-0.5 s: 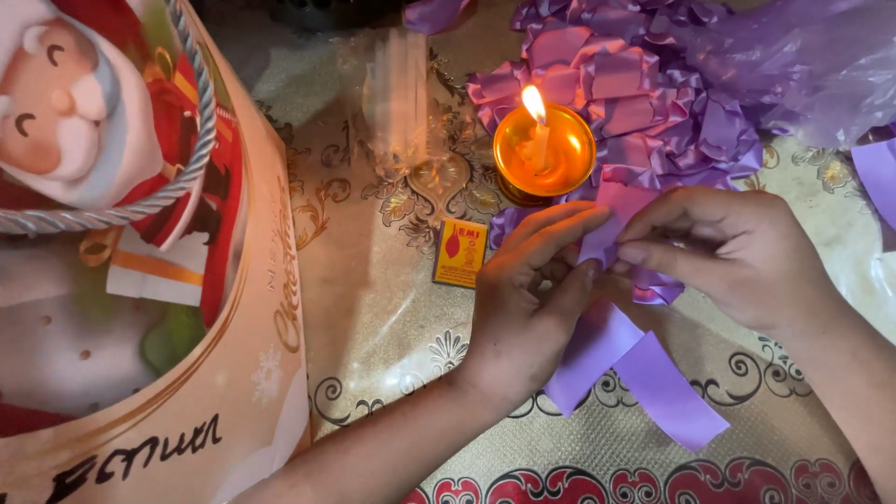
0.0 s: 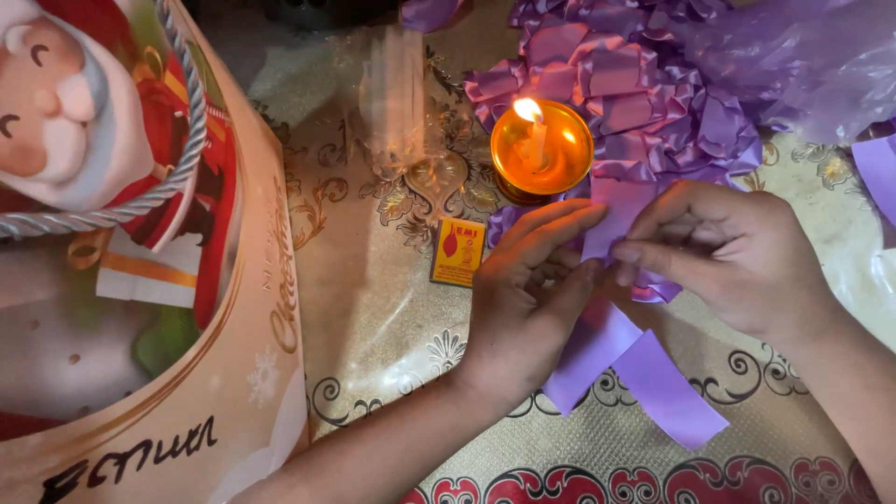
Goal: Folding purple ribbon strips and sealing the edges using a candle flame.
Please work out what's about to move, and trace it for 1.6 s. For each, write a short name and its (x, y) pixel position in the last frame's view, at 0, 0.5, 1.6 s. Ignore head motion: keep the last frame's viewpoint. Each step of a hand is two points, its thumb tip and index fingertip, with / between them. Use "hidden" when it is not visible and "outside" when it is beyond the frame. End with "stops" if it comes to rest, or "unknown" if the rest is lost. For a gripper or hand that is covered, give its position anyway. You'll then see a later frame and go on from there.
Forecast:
purple ribbon strip: (616, 217) (639, 220) (642, 230)
left hand: (593, 267)/(599, 212) (587, 272)/(619, 260) (621, 274)/(615, 269)
right hand: (624, 263)/(632, 249) (642, 262)/(678, 207) (643, 279)/(671, 186)

